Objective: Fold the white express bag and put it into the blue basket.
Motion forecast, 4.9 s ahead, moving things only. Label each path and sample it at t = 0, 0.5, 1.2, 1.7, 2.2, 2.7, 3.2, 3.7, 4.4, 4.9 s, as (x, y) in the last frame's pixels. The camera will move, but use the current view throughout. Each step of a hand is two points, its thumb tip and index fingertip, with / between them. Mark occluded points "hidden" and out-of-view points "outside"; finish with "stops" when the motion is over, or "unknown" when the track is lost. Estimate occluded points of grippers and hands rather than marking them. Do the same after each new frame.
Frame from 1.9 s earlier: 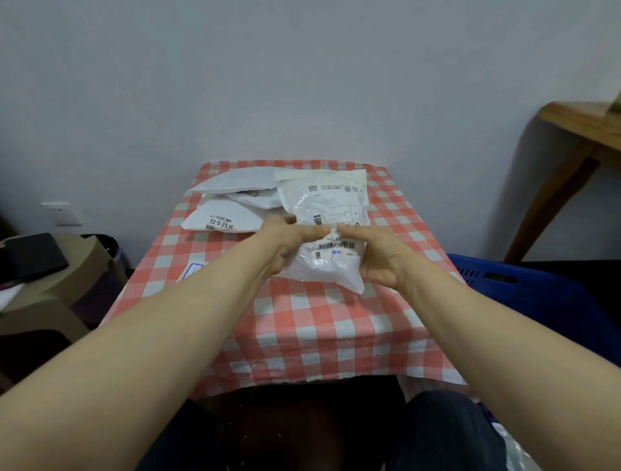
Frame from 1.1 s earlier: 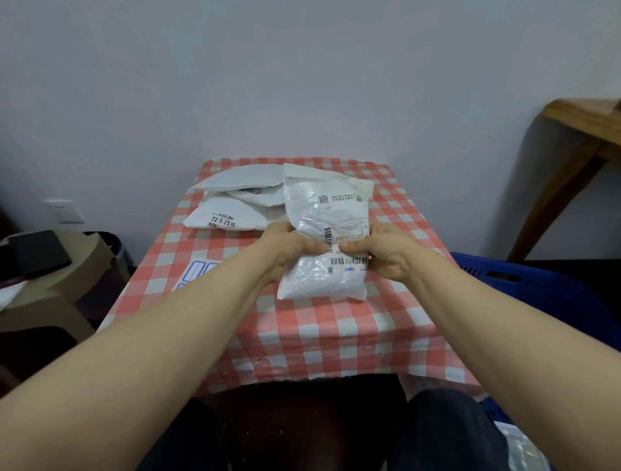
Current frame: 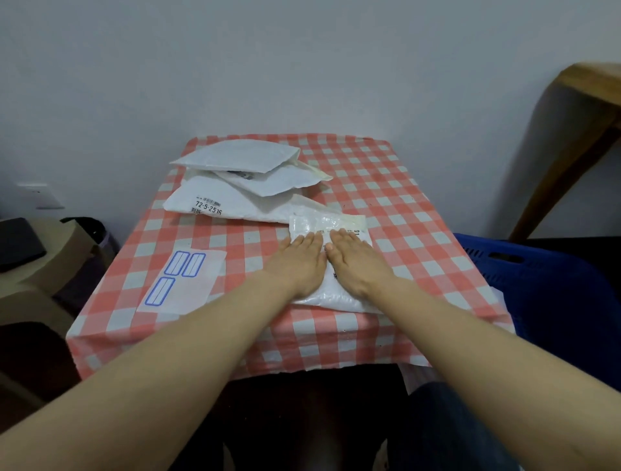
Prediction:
white express bag with barcode label: (330, 264) (333, 266) (337, 264) (327, 268) (326, 269) (336, 272) (588, 273) (579, 363) (488, 299) (508, 292)
left hand: (323, 250)/(318, 229) (329, 223)/(338, 194) (321, 235)/(315, 217) (316, 236)/(317, 218) (317, 240)/(316, 221) (317, 235)/(310, 218) (550, 220)/(515, 248) (579, 288)/(558, 298) (496, 256)/(490, 259) (431, 198)/(424, 194)
right hand: (330, 245)/(333, 229) (330, 246)/(330, 251) (332, 234)/(332, 217) (315, 261)/(329, 235) (312, 260)/(326, 239) (327, 251)/(350, 244) (592, 268)/(599, 265) (584, 373)/(588, 375) (512, 300)/(511, 304) (463, 197)/(458, 197)

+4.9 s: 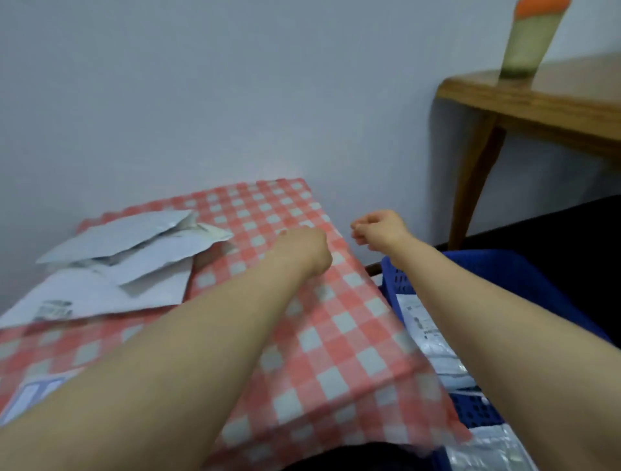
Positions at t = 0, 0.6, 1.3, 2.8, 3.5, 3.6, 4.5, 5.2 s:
white express bag marked 2009: (118, 236) (120, 231) (200, 208) (247, 340) (242, 342) (239, 345) (284, 323) (476, 330)
left hand: (317, 244)/(315, 237) (104, 258)/(108, 245) (127, 269)/(133, 252) (241, 329)/(227, 291) (232, 332)/(216, 298) (236, 350)/(218, 314) (267, 321)/(244, 281) (471, 268)/(454, 279)
right hand: (359, 230)/(352, 233) (189, 245)/(175, 242) (224, 226)/(228, 223) (242, 316)/(247, 287) (245, 318)/(255, 284) (247, 340)/(255, 302) (296, 309)/(311, 291) (514, 322)/(511, 317)

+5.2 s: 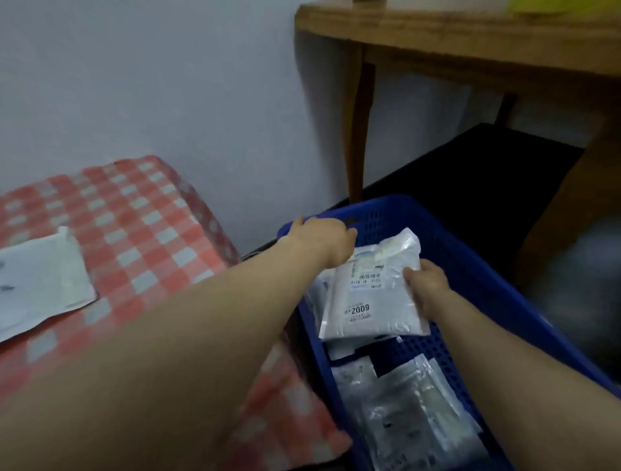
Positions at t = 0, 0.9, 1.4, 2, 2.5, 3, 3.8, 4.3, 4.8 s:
white express bag marked 2009: (374, 288) (334, 282) (330, 301) stops
white express bag marked 57-6-2601: (39, 282) (39, 282) (39, 282) (55, 287) (160, 329) (165, 334) (176, 336) (152, 343) (158, 340)
left hand: (349, 229)/(336, 244) (315, 224)/(308, 234) (137, 274)/(130, 254) outside outside (44, 378)/(45, 335) (78, 345)/(83, 304) (52, 348)/(53, 308) (44, 355)/(17, 323)
right hand: (405, 271)/(403, 265) (349, 267)/(349, 273) (191, 231)/(188, 222) (1, 327)/outside (51, 324)/(67, 290) (55, 373)/(76, 325) (93, 329)/(115, 294) outside/(49, 350) (9, 421)/(70, 332)

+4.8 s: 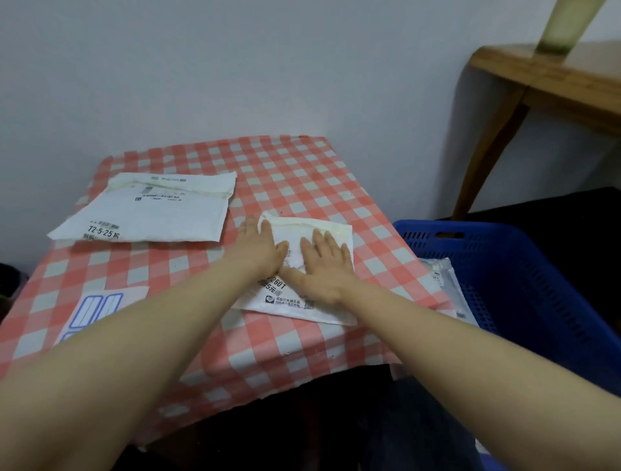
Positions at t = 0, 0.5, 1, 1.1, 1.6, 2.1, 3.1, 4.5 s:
white express bag marked 57-6-2601: (301, 269) (364, 234) (495, 294) (488, 308) (420, 289) (421, 280) hidden hidden
large white express bag marked 72-5-2516: (153, 208) (153, 208) (153, 208) hidden hidden hidden (152, 195) (239, 260)
left hand: (283, 242)/(264, 219) (362, 205)/(364, 212) (491, 238)/(471, 228) (485, 235)/(468, 228) (444, 233)/(449, 231) (431, 224)/(436, 224) (157, 227)/(153, 197) (235, 241)/(217, 222)
right hand: (284, 266)/(305, 233) (415, 224)/(426, 230) (556, 317)/(553, 307) (549, 322)/(547, 312) (457, 273)/(465, 273) (458, 254)/(460, 252) (202, 246)/(193, 225) (251, 241)/(243, 225)

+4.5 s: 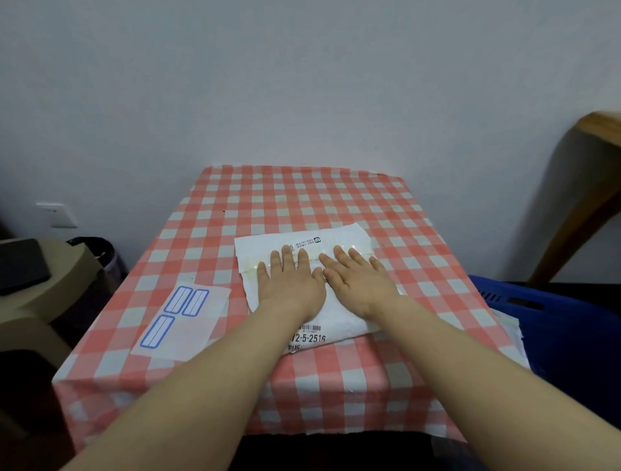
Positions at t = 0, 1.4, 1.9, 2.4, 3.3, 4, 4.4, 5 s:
large white express bag marked 72-5-2516: (312, 285) (314, 292) (315, 292) (314, 289) (328, 294) outside outside (529, 342)
left hand: (315, 266)/(299, 245) (302, 275)/(295, 257) (303, 279)/(296, 261) (310, 271)/(297, 240) (306, 273)/(275, 253) (608, 331)/(565, 319) (570, 365)/(561, 364) (507, 350)/(498, 346)
right hand: (329, 269)/(322, 252) (324, 278)/(320, 261) (323, 282)/(320, 266) (325, 253)/(325, 235) (361, 279)/(372, 274) outside outside (545, 350)/(560, 353)

